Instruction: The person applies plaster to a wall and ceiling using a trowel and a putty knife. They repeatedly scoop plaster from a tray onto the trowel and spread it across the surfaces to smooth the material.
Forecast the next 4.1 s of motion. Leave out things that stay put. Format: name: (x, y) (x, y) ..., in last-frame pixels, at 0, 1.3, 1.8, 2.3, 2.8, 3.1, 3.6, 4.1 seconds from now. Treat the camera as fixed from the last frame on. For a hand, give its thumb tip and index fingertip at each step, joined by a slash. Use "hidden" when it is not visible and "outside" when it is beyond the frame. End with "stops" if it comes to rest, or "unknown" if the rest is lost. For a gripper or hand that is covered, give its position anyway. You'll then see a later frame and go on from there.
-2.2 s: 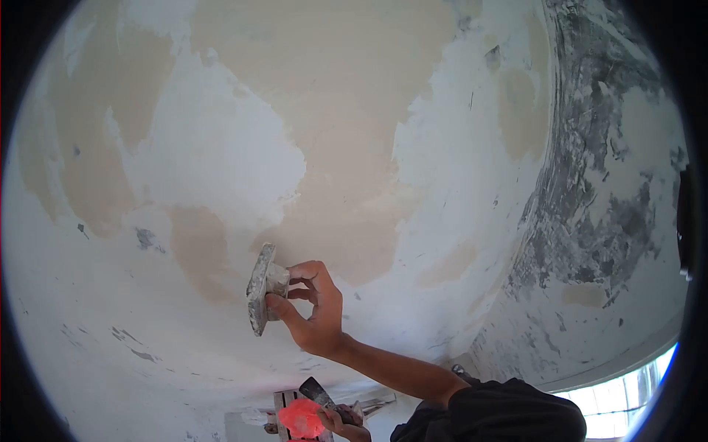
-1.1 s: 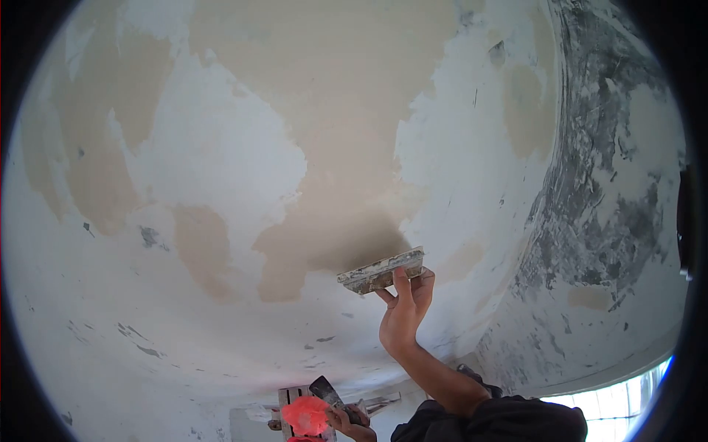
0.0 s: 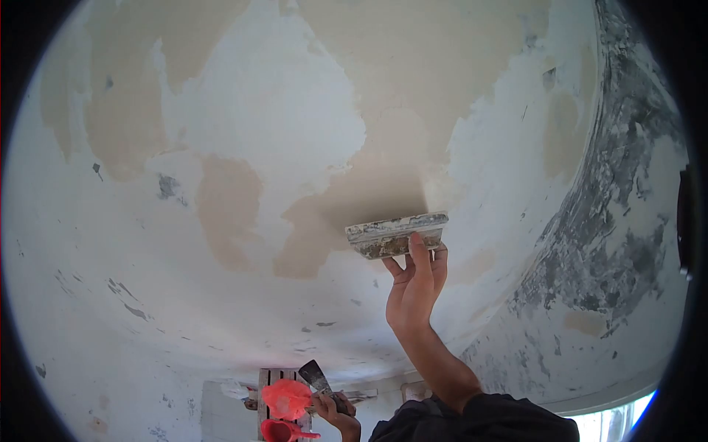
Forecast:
rectangular plastering trowel: (396, 234) (385, 261) (384, 270) (417, 248) (392, 239) (482, 214) (404, 279) (406, 267)
left hand: (323, 395)/(318, 392) (326, 390)/(330, 392) (327, 393)/(326, 390) (328, 393)/(328, 392) (328, 390)/(330, 391) (329, 391)/(333, 392) (326, 397)/(319, 393) (327, 395)/(329, 396)
right hand: (419, 235)/(423, 232) (402, 264)/(401, 258) (410, 269)/(400, 263) (433, 265)/(418, 260) (415, 254)/(401, 251) (486, 241)/(473, 227) (416, 281)/(421, 274) (423, 266)/(429, 256)

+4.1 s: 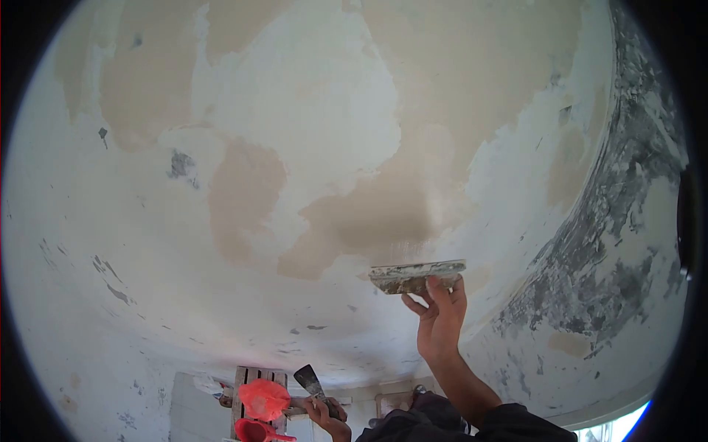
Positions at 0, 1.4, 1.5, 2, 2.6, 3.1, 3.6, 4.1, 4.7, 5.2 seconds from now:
rectangular plastering trowel: (417, 276) (394, 332) (395, 334) (395, 339) (382, 370) (394, 360) (411, 341) (378, 277) (378, 296) (457, 237)
metal putty knife: (312, 386) (313, 376) (330, 391) (352, 390) (350, 364) (356, 374) (335, 371) (343, 380) stops
left hand: (315, 399)/(316, 400) (299, 390)/(304, 392) (310, 404)/(313, 407) (330, 405)/(330, 410) (330, 381)/(329, 388) (343, 392)/(337, 382) (330, 390)/(326, 387) (337, 396)/(334, 394) (340, 391)/(339, 392) (343, 396)/(341, 398)
right hand: (434, 276)/(438, 268) (410, 325)/(399, 299) (412, 327)/(399, 295) (402, 330)/(394, 304) (387, 367)/(384, 341) (406, 351)/(391, 342) (423, 340)/(409, 322) (394, 290)/(385, 280) (399, 301)/(391, 295) (458, 264)/(445, 250)

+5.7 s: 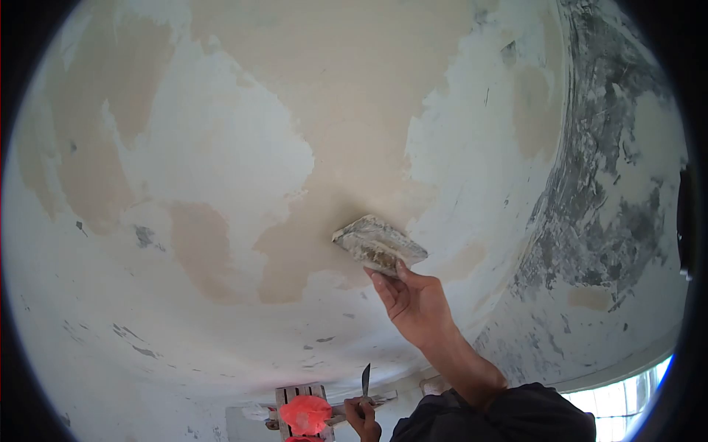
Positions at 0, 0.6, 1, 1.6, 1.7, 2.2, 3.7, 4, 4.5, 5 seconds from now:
rectangular plastering trowel: (378, 243) (406, 256) (444, 219) (399, 168) (444, 118) (436, 310) (459, 348) (506, 321) (509, 295) (449, 294)
metal putty knife: (365, 386) (371, 383) (375, 386) (364, 393) (363, 391) (365, 391) (422, 359) (420, 351) (444, 335) (398, 366)
left hand: (366, 402)/(365, 402) (372, 400)/(372, 400) (376, 402)/(376, 402) (366, 409)/(368, 410) (365, 409)/(368, 410) (350, 412)/(350, 410) (402, 379)/(405, 369) (401, 370)/(403, 362) (439, 351)/(434, 353) (403, 380)/(403, 383)
right hand: (403, 262)/(388, 256) (429, 267)/(415, 261) (466, 237)/(456, 226) (440, 187)/(420, 184) (481, 153)/(457, 142) (455, 299)/(435, 268) (472, 332)/(445, 327) (521, 314)/(497, 306) (518, 296)/(510, 281) (462, 301)/(456, 288)

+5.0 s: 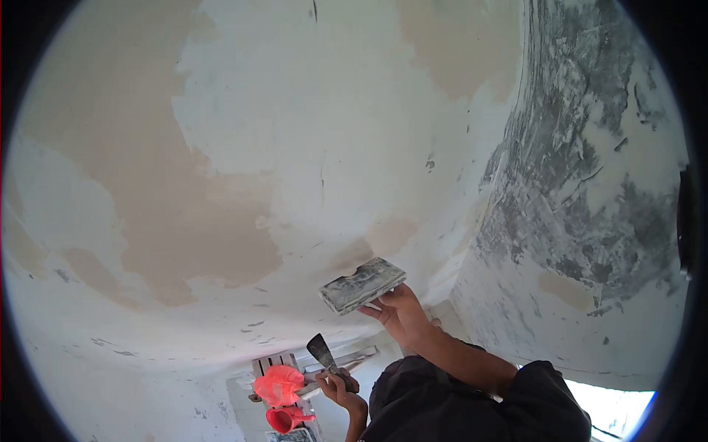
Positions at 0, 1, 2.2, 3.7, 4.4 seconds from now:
rectangular plastering trowel: (362, 285) (373, 256) (384, 232) (435, 303) (415, 335)
metal putty knife: (324, 357) (304, 369) (337, 354) (353, 372) (354, 333)
left hand: (329, 373)/(332, 374) (310, 384)/(310, 387) (340, 374)/(339, 373) (330, 388)/(331, 390) (340, 358)/(334, 350)
right hand: (379, 295)/(373, 276) (389, 266)/(378, 261) (414, 240)/(401, 236) (462, 293)/(438, 260) (429, 321)/(406, 311)

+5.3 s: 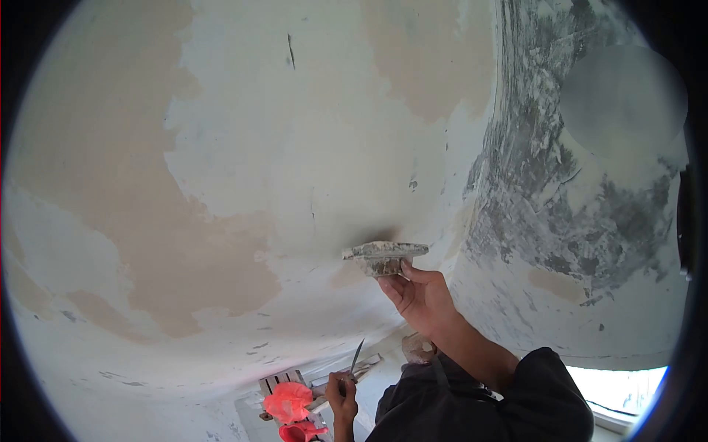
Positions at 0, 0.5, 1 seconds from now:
rectangular plastering trowel: (384, 256) (380, 269) (473, 218)
right hand: (407, 262)/(394, 258) (405, 267)/(398, 264) (482, 229)/(473, 211)

